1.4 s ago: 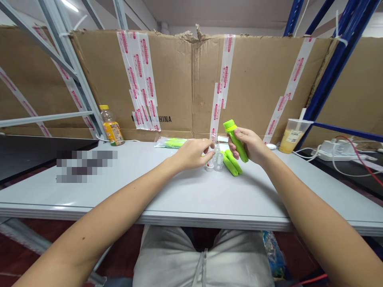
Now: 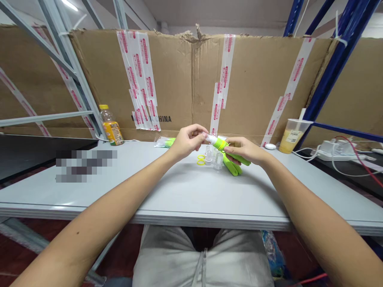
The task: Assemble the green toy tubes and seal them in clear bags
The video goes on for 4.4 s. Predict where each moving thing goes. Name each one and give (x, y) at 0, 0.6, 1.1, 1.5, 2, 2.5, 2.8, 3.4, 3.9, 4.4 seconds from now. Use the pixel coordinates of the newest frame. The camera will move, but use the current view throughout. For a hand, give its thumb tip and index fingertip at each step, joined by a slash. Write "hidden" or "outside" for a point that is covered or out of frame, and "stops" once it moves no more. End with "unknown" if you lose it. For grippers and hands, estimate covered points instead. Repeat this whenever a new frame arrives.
green toy tube handle: (232, 152) (236, 142) (233, 146) (233, 148) (229, 155) stops
white plastic nozzle tip: (211, 140) (228, 116) (221, 123) (218, 129) (210, 142) stops
clear plastic cap: hidden hidden (215, 162) (203, 138) (202, 136) (206, 137) (206, 138) (207, 139) (206, 138) (209, 139)
left hand: (209, 136)/(207, 136) (217, 158)/(220, 151) (221, 166)/(218, 159) (199, 131)/(195, 132) (207, 133)/(198, 133) (210, 140)/(204, 133) (212, 139)/(202, 135) (213, 144)/(208, 135) (202, 127)/(197, 140) (210, 138)/(208, 136)
right hand: (223, 149)/(224, 152) (232, 136)/(232, 137) (228, 141)/(229, 142) (225, 143)/(227, 145) (218, 153)/(224, 154) stops

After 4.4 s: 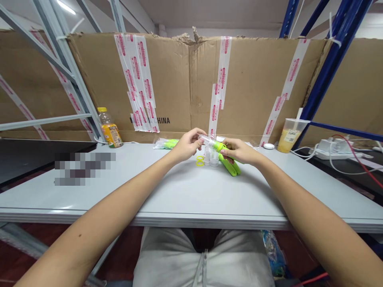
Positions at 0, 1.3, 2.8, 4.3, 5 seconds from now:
clear plastic cap: (208, 140) (209, 152) (206, 152) (205, 153) hidden
left hand: (208, 139)/(206, 137) (209, 160)/(208, 154) (215, 159)/(210, 157) (217, 159)/(213, 158) (217, 156)/(211, 159)
right hand: (219, 152)/(224, 152) (218, 157)/(224, 162) (224, 153)/(224, 153) stops

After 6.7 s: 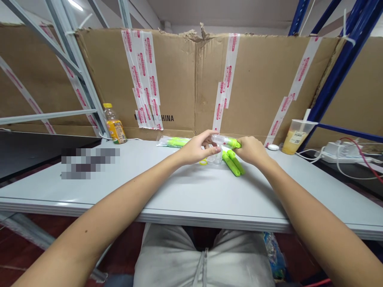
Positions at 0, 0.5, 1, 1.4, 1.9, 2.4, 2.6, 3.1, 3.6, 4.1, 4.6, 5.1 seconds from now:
green toy tube handle: (238, 144) (237, 147) (228, 151) (205, 150) (192, 158) (191, 160) (189, 161) (188, 166) (188, 167) (187, 168) (187, 168) (193, 153)
white plastic nozzle tip: (224, 141) (222, 142) (209, 136) (193, 131) (191, 132) (195, 134) hidden hidden hidden hidden hidden (195, 126)
clear plastic cap: (220, 140) (218, 141) (206, 133) (192, 129) (191, 130) (196, 132) (201, 133) (208, 137) (211, 143) (211, 144) (207, 141) (195, 123)
left hand: (222, 150)/(220, 136) (218, 145)/(218, 138) (209, 133)/(206, 133) (194, 122)/(193, 126) (195, 122)/(196, 127) (202, 125)/(201, 131) (210, 130)/(204, 135) (218, 140)/(214, 141) (220, 147)/(215, 147) (224, 150)/(218, 145) (221, 144)/(215, 146) (204, 124)/(201, 128)
right hand: (236, 149)/(236, 152) (231, 152)/(234, 155) (226, 143)/(224, 147) (250, 144)/(249, 145) (244, 154)/(244, 149) (245, 156)/(243, 149) (245, 157)/(245, 152) (246, 157)/(246, 149) (252, 156)/(251, 149) (249, 159)/(250, 151) (248, 153)/(250, 148) (246, 146)/(245, 139)

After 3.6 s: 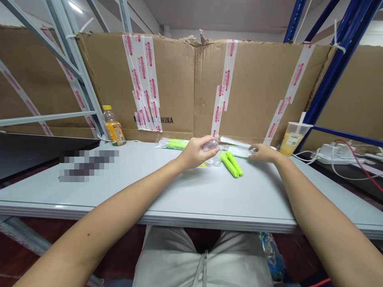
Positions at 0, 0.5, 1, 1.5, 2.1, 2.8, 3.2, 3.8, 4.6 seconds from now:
green toy tube handle: (188, 169) (187, 170) (187, 170) (193, 155) (203, 130) (201, 128) (200, 127) (207, 131) (213, 134)
white plastic nozzle tip: hidden hidden hidden (195, 128) (185, 119) (183, 118) (181, 118) (188, 124) (192, 125)
clear plastic cap: (211, 145) (211, 146) (207, 143) (195, 126) (181, 116) (179, 117) (177, 115) (184, 123) (189, 124)
left hand: (220, 149)/(214, 149) (223, 152)/(217, 147) (221, 146)/(214, 148) (204, 127)/(201, 130) (190, 113)/(185, 116) (190, 115)/(183, 116) (188, 115)/(181, 115) (191, 127)/(188, 121) (195, 128)/(192, 120)
right hand: (250, 157)/(249, 150) (247, 161)/(248, 152) (247, 154)/(248, 150) (244, 148)/(244, 141) (231, 152)/(229, 139) (232, 152)/(232, 135) (234, 149)/(234, 136) (235, 149)/(234, 138) (232, 152)/(229, 138)

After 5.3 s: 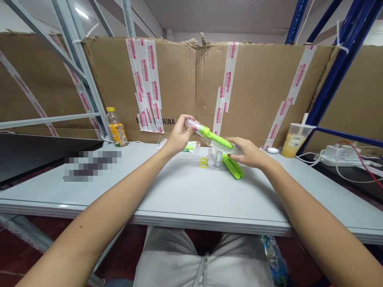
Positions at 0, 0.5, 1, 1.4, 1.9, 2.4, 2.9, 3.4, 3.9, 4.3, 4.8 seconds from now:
green toy tube handle: (216, 139) (219, 141) (224, 143) (225, 143) (229, 146) (233, 147) (237, 151) (242, 154) (244, 156) (237, 173) (220, 179)
white plastic nozzle tip: (196, 126) (198, 130) (204, 135) (205, 136) (209, 141) (215, 143) (218, 147) (221, 150) (222, 150) (219, 148) (219, 150)
clear plastic cap: (192, 124) (194, 129) (200, 133) (202, 135) (205, 141) (212, 142) (215, 146) (218, 149) (218, 150) (216, 145) (210, 145)
clear packaging bag: (234, 147) (234, 146) (235, 146) (235, 146) (235, 148) (237, 148) (238, 150) (240, 153) (240, 155) (235, 170) (220, 176)
left hand: (198, 127)/(195, 122) (203, 133)/(197, 126) (206, 139)/(202, 132) (205, 139)/(203, 134) (210, 146)/(208, 139) (212, 143)/(212, 138) (214, 145)/(213, 142) (215, 146)/(210, 138) (217, 150)/(217, 147) (211, 142)/(210, 134) (218, 142)/(214, 139)
right hand: (231, 155)/(223, 141) (231, 152)/(227, 142) (231, 151)/(228, 141) (231, 151)/(230, 142) (227, 153)/(229, 145) (225, 152)/(227, 144) (224, 154)/(226, 146) (223, 155)/(223, 147) (219, 156)/(220, 148) (213, 156)/(217, 147) (205, 149)/(217, 145)

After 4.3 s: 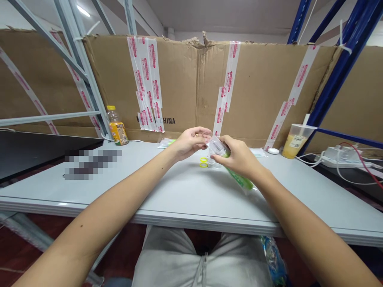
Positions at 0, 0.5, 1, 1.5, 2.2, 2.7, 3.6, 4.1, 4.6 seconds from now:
green toy tube handle: (237, 173) (220, 179) (222, 186) (220, 188) (223, 189) (220, 190) (223, 189) (220, 186) (218, 188)
white plastic nozzle tip: (219, 147) (219, 150) (218, 152) (217, 152) (219, 155) (218, 155) (219, 156) (218, 151) (219, 151)
clear plastic cap: (217, 145) (210, 144) (218, 150) (217, 150) (218, 153) (218, 152) (218, 153) (218, 148) (219, 149)
clear packaging bag: (235, 170) (220, 176) (222, 181) (220, 182) (223, 185) (221, 185) (223, 185) (220, 181) (217, 184)
left hand: (212, 141)/(211, 134) (218, 141)/(215, 139) (219, 146)/(218, 145) (215, 146)/(212, 148) (216, 149)/(216, 148) (217, 147)/(216, 147) (216, 148)/(216, 148) (215, 143)/(215, 141) (212, 146)/(216, 144)
right hand: (214, 156)/(218, 147) (205, 149)/(217, 145) (221, 145)/(223, 148) (220, 147)/(223, 150) (222, 150)/(226, 148) (222, 150)/(222, 144) (222, 149)/(222, 143) (225, 146)/(227, 143) (228, 148)/(229, 145)

